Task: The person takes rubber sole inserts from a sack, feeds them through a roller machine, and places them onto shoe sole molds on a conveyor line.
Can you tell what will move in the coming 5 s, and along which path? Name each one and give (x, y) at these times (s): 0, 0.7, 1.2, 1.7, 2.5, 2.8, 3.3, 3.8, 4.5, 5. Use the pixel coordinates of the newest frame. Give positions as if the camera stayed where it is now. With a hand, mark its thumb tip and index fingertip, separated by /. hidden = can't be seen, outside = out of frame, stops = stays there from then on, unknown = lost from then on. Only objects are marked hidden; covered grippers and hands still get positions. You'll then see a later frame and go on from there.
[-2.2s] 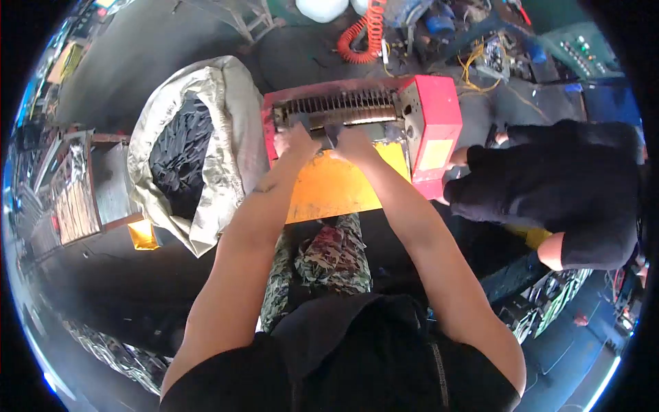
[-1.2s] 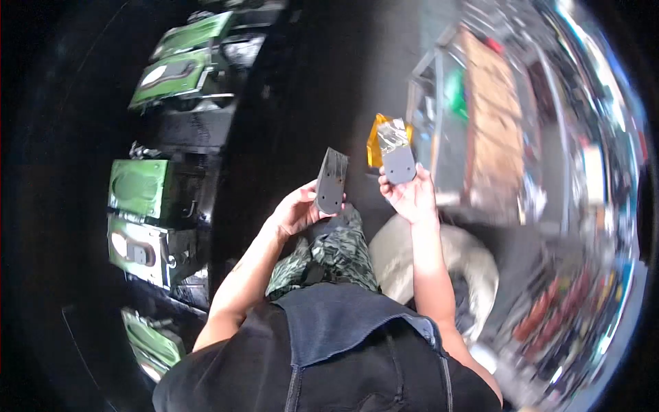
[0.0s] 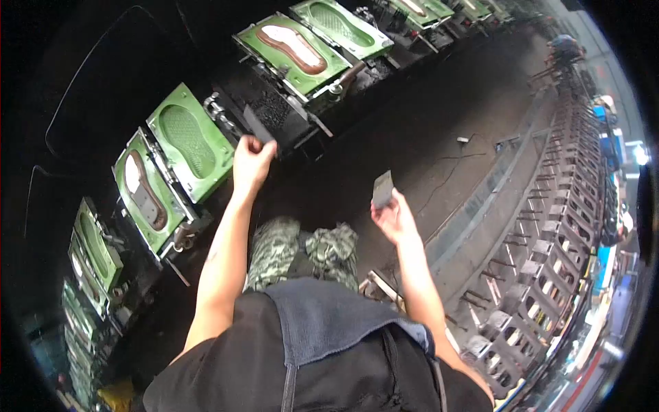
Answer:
grey rubber sole insert: (258, 126) (297, 49) (301, 55) (294, 54) (294, 54) (294, 54) (294, 54) (294, 54) hidden hidden
grey rubber sole insert: (382, 190) (453, 116) (446, 84) (428, 5) (404, 7) (406, 5) hidden hidden hidden hidden
left hand: (273, 144)/(258, 149) (318, 57)/(293, 49) (307, 55)/(292, 59) (402, 169)/(401, 180) (440, 163)/(441, 172) (447, 212)/(445, 222) (387, 252)/(390, 252) (282, 357)/(288, 354) (285, 383)/(292, 385) (260, 406)/outside
right hand: (397, 189)/(382, 193) (458, 117)/(452, 126) (452, 80)/(449, 90) (435, 12)/(435, 8) (416, 13)/(415, 5) (413, 16)/(412, 3) (222, 172)/(214, 175) (238, 354)/(239, 351) (207, 358)/(206, 353) outside/(262, 404)

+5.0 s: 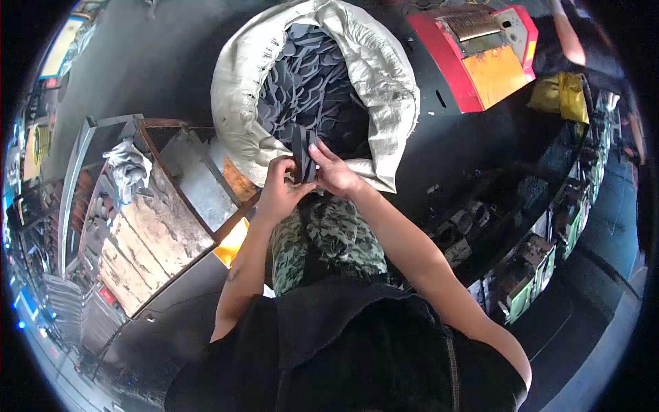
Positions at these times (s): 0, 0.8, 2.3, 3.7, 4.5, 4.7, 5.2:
grey rubber sole insert: (298, 153) (393, 129) (485, 23) (295, 391) outside stops
grey rubber sole insert: (310, 154) (414, 130) (503, 29) (248, 383) (203, 366) (197, 370) (207, 401)
left hand: (311, 182)/(294, 161) (399, 131)/(370, 103) (486, 32)/(472, 21) (304, 386)/(299, 380) outside (284, 411)/outside (286, 407)/(290, 404)
right hand: (313, 145)/(312, 136) (417, 134)/(391, 109) (494, 36)/(490, 28) (245, 376)/(247, 369) (200, 364)/(198, 357) (194, 368)/(193, 363) (203, 399)/(204, 397)

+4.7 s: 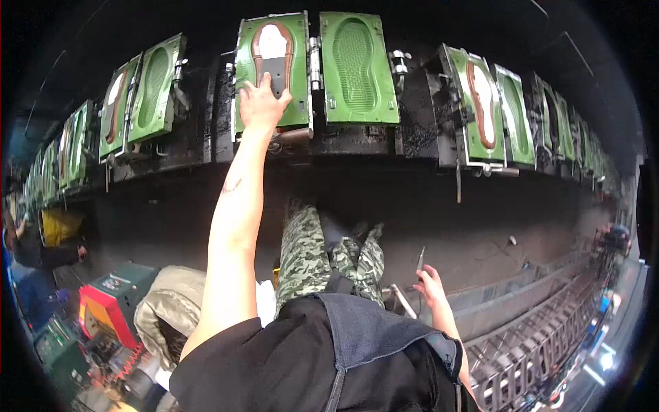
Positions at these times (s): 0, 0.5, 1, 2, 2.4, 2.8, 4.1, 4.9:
grey rubber sole insert: (421, 261) (461, 223) (497, 123) (500, 124) (485, 111) (542, 140) hidden hidden
left hand: (288, 92)/(266, 73) (235, 143)/(229, 144) (336, 284)/(331, 284) (380, 272)/(370, 274) (445, 228)/(436, 228) (464, 237)/(456, 235) (565, 268)/(562, 269) (584, 300)/(580, 298)
right hand: (417, 272)/(423, 266) (457, 244)/(464, 228) (493, 140)/(505, 126) (507, 140)/(504, 129) (485, 135)/(482, 130) (544, 167)/(530, 166) (579, 274)/(578, 269) (558, 274)/(558, 273)

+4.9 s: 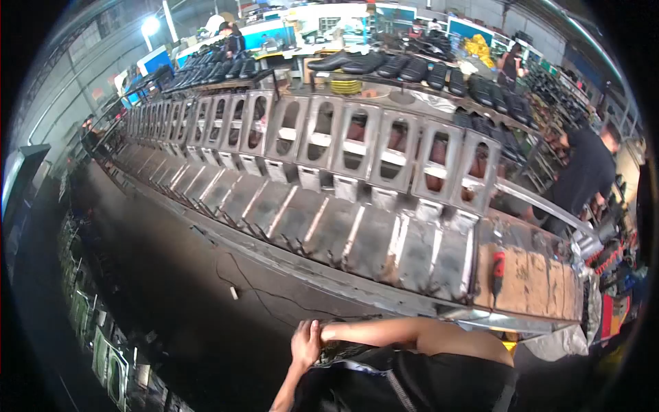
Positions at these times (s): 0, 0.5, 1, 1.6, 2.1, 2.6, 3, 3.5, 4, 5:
thin glue strand: hidden hidden hidden (116, 305) (159, 343) (210, 369) (233, 392) outside outside (189, 400)
left hand: (315, 322)/(318, 324) (190, 253)/(199, 269) (125, 245)/(127, 235) (149, 346)/(146, 332) (197, 371)/(193, 362) (252, 376)/(244, 386) (210, 405)/outside outside (370, 401)/(349, 402) outside
right hand: (312, 343)/(307, 340) (217, 323)/(209, 325) (135, 261)/(139, 269) (84, 300)/(86, 308) (146, 311)/(153, 324) (203, 344)/(212, 350) (255, 383)/(266, 385) (294, 398)/(301, 400) outside (171, 330)/(161, 336)

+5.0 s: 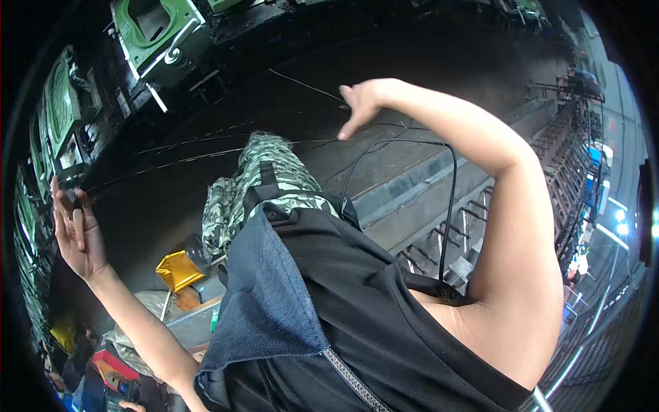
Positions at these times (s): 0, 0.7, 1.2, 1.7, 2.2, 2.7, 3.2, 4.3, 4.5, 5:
thin glue strand: (211, 156) (232, 142) (222, 121) (344, 63) (318, 54) (358, 57) (392, 63) (442, 84) (468, 78) (479, 84)
left hand: (59, 214)/(60, 177) (80, 183)/(84, 152) (116, 151)/(117, 128) (141, 131)/(145, 106) (192, 95)/(197, 77) (451, 51)/(446, 43) (367, 57)/(356, 63) (459, 80)/(453, 71) (468, 81)/(462, 72) (491, 87)/(486, 79)
right hand: (345, 141)/(347, 88) (364, 112)/(377, 92) (368, 136)/(344, 141) (433, 81)/(447, 78) (439, 72)/(445, 77) (431, 3)/(413, 13) (476, 98)/(475, 97) (524, 123)/(522, 126) (532, 97)/(530, 98) (521, 103)/(524, 99)

